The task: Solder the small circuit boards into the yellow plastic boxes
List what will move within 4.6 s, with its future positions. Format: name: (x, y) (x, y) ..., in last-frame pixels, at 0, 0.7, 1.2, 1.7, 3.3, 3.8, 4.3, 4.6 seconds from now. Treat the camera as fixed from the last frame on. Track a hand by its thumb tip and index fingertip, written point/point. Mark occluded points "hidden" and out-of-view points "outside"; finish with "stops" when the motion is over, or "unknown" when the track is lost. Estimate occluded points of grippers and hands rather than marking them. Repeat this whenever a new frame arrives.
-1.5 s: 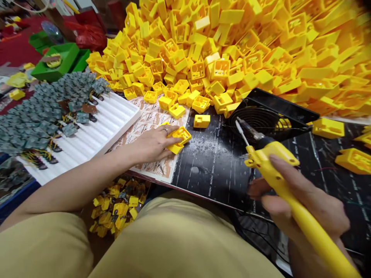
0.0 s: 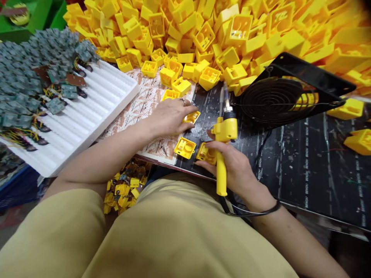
yellow soldering gun: (224, 135) (207, 139) (227, 137) (230, 132) hidden (214, 168) (227, 167) (236, 166)
yellow plastic box: (185, 148) (187, 150) (195, 155) stops
yellow plastic box: (192, 117) (172, 145) (183, 147) stops
yellow plastic box: (207, 154) (200, 156) (213, 157) (214, 153) (219, 154) stops
small green circuit board with wires: hidden hidden hidden (96, 46) (162, 142) hidden hidden hidden
small green circuit board with wires: hidden hidden hidden (98, 26) (159, 115) stops
left hand: (190, 123)/(196, 107) (170, 155)/(180, 134) (88, 62)/(95, 46) (90, 32)/(99, 27) (171, 141)/(170, 144) stops
right hand: (200, 162)/(208, 146) (192, 159)/(190, 149) (204, 156)/(206, 143) (205, 153)/(209, 139) unknown

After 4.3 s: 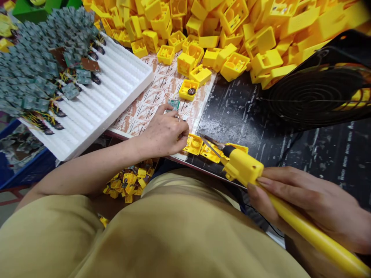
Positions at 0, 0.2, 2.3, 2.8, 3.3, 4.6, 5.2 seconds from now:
yellow soldering gun: (248, 170) (261, 170) (233, 174) (252, 169) hidden hidden (264, 174)
left hand: (185, 135)/(181, 138) (184, 135)/(181, 138) (185, 140)/(184, 145) (186, 141)/(184, 143) (171, 101)/(171, 99) (199, 137)/(197, 142) (201, 136)/(198, 140)
right hand: (248, 185)/(251, 182) (232, 193)/(239, 172) (241, 187)/(248, 189) (252, 186)/(258, 176) unknown

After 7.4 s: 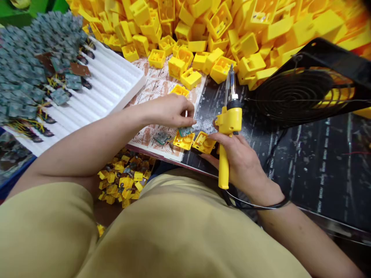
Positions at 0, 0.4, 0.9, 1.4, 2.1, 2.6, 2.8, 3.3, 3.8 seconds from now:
yellow soldering gun: (228, 126) (254, 130) (278, 156) (266, 162) (251, 169) (299, 153) (273, 138) (258, 138) (253, 138)
yellow plastic box: (204, 143) (204, 143) (204, 143) (204, 143) (204, 143) (204, 143) (205, 143) (190, 130) (125, 172)
small green circuit board with wires: (162, 138) (163, 140) hidden hidden hidden hidden hidden hidden (98, 169)
left hand: (194, 124)/(189, 123) (169, 128)/(170, 125) (196, 132)/(193, 134) (199, 133)/(192, 134) (199, 134)/(193, 135) (198, 133)/(193, 134) (200, 135)/(197, 130) (191, 149)/(214, 114) (157, 149)/(162, 128)
right hand: (205, 152)/(208, 138) (214, 159)/(227, 141) (246, 181)/(250, 162) unknown

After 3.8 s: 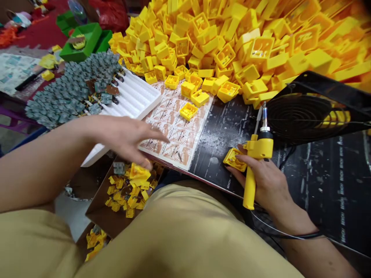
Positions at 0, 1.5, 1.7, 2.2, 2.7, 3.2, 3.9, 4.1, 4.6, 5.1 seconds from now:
yellow soldering gun: (259, 152) (233, 141) (241, 143) (252, 150) (255, 149) (261, 148) (262, 146) (265, 146) (252, 131) (296, 158)
yellow plastic box: (235, 160) hidden hidden (236, 165) (236, 161) (233, 160) (237, 159) (238, 160) (243, 164) (243, 164)
yellow plastic box: (188, 112) (218, 151) (221, 156) stops
yellow plastic box: (200, 98) (195, 140) (201, 154) stops
bunch of small wired circuit boards: hidden hidden hidden hidden (105, 75) (88, 39) (174, 104) stops
small green circuit board with wires: hidden hidden hidden hidden hidden hidden hidden (118, 45) (214, 141) (228, 153)
left hand: (168, 156)/(174, 137) (199, 151)/(201, 134) (194, 157)/(212, 142) (130, 103)/(131, 80) (118, 94)/(114, 90) (73, 18)/(98, 50) unknown
right hand: (230, 166)/(236, 156) (217, 160)/(217, 148) (223, 166)/(224, 153) (222, 169)/(228, 152) (227, 166)/(231, 152) (230, 163)/(236, 149) (233, 163)/(236, 150) (234, 161)/(238, 148) (215, 157)/(228, 142) (230, 161)/(236, 158)

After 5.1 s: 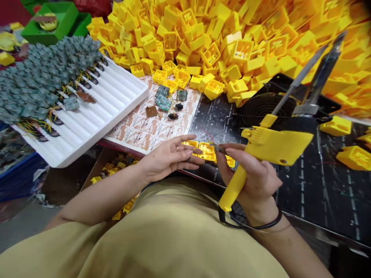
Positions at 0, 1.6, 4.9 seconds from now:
yellow soldering gun: (272, 148) (244, 173) (273, 151)
left hand: (200, 151)/(196, 137) (181, 148)/(182, 149) (186, 141)/(184, 143)
right hand: (217, 154)/(223, 151) (247, 186)/(260, 162) (245, 173)/(265, 147)

